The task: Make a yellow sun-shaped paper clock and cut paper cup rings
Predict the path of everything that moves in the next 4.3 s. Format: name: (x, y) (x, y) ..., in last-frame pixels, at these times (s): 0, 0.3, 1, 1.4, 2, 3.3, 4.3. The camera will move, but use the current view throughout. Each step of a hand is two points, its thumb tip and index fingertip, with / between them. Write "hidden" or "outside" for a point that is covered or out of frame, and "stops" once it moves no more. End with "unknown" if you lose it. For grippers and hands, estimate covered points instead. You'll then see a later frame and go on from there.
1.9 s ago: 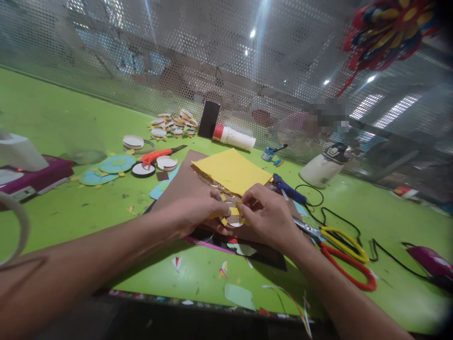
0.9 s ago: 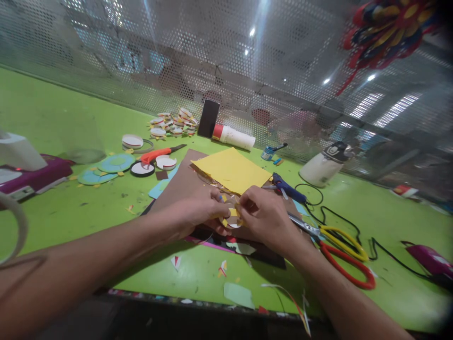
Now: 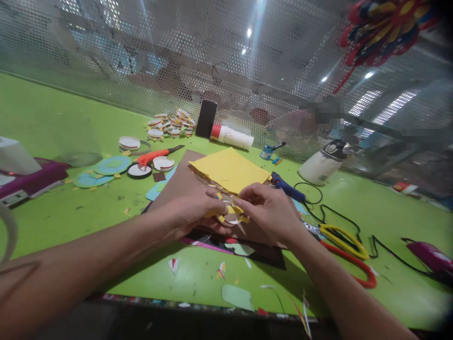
right hand: (239, 201)/(240, 204) (241, 200)/(241, 206) (241, 203)/(242, 209) (239, 202)/(241, 208) (250, 196)/(247, 196) (241, 204)/(242, 209) (240, 205)/(241, 209)

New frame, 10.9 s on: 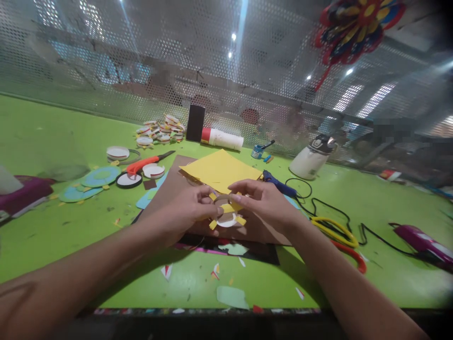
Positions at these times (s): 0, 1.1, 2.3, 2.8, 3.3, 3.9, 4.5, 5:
yellow sun-shaped paper piece with white center and long strip: (227, 212) (228, 214) (221, 223) (230, 193) (221, 197) (212, 194) stops
left hand: (231, 212)/(230, 200) (230, 214)/(229, 203) (222, 192)/(222, 202) (218, 189)/(223, 194) (221, 194)/(224, 192) (209, 192)/(210, 193) stops
right hand: (230, 199)/(228, 193) (238, 200)/(226, 192) (230, 212)/(224, 200) (242, 181)/(242, 176) (231, 188)/(231, 186) (245, 184)/(242, 180) (246, 182)/(244, 188) (246, 174)/(243, 181)

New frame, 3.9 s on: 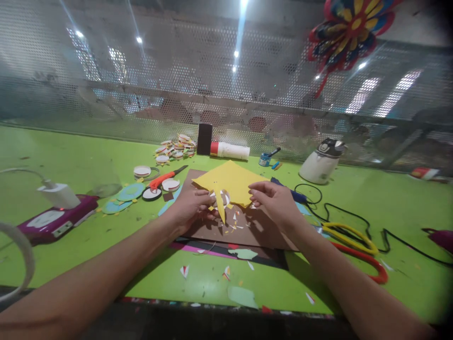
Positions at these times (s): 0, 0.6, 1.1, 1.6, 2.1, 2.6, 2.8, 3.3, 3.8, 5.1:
yellow sun-shaped paper piece with white center and long strip: (221, 203) (220, 203) (220, 206) (223, 216) (223, 218) (223, 211) (221, 208) (224, 209) (227, 211) (231, 217)
white paper cup base with drawn clock face: (171, 184) (171, 184) (171, 184) (171, 184) (168, 183) (174, 166) (194, 166) (242, 198) (251, 196) (236, 209)
left hand: (218, 201)/(219, 202) (217, 201)/(215, 200) (218, 204)/(216, 201) (219, 198)/(221, 198) (219, 202)/(220, 195) (222, 205)/(219, 198) (221, 204)/(219, 199) (224, 206)/(220, 203) (225, 209)/(221, 201) (230, 211)/(231, 208)
right hand: (250, 192)/(248, 189) (252, 190)/(250, 196) (251, 183)/(249, 189) (168, 190)/(171, 184) (171, 191)/(171, 185) (173, 172)/(169, 168) (197, 160)/(190, 154) (249, 194)/(242, 182) (255, 191)/(254, 190) (240, 202)/(240, 204)

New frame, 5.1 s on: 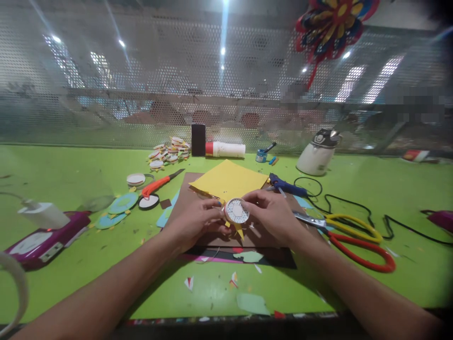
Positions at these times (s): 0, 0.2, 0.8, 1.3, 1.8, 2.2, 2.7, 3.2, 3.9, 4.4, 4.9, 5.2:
yellow sun-shaped paper piece with white center and long strip: (233, 220) (233, 222) (233, 218) (233, 216) (232, 211) (232, 208) (233, 208) (233, 216) (231, 218) (230, 218) (228, 213) (229, 211)
white paper cup base with drawn clock face: (237, 211) (237, 210) (238, 210) (244, 210) (262, 205) (263, 208) (264, 189) (243, 208) stops
left hand: (231, 214)/(232, 211) (232, 213)/(233, 212) (230, 213)/(233, 211) (230, 215)/(234, 212) (225, 212)/(229, 211) (224, 207)/(230, 205) (226, 209)/(231, 207) (236, 214)/(237, 211) stops
right hand: (241, 204)/(241, 206) (241, 203)/(241, 204) (237, 219)/(236, 198) (241, 211)/(237, 213) (256, 201)/(252, 200) (257, 214)/(256, 204) (262, 199)/(258, 181) (242, 224)/(236, 196) (242, 222)/(234, 202) (242, 223)/(235, 200) (245, 223)/(237, 203) (247, 221)/(237, 201)

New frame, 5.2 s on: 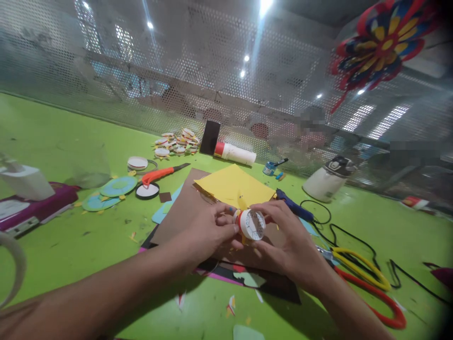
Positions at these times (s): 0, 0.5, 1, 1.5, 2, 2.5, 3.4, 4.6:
yellow sun-shaped paper piece with white center and long strip: (239, 223) (238, 219) (237, 222) (239, 222) (240, 226) (241, 237) (241, 241) (238, 220)
white paper cup base with drawn clock face: (252, 225) (252, 225) (251, 225) (250, 225) (250, 225) (246, 226) (247, 229) (240, 229)
left hand: (249, 228)/(243, 218) (248, 232)/(241, 214) (246, 230)/(238, 216) (244, 234)/(241, 220) (253, 223)/(246, 219) (247, 224)/(245, 224) (247, 226)/(248, 228) (254, 234)/(241, 217)
right hand: (256, 237)/(250, 214) (257, 238)/(250, 212) (254, 237)/(247, 213) (255, 238)/(245, 213) (250, 239)/(246, 214) (250, 236)/(245, 216) (247, 238)/(246, 221) (238, 243)/(246, 209)

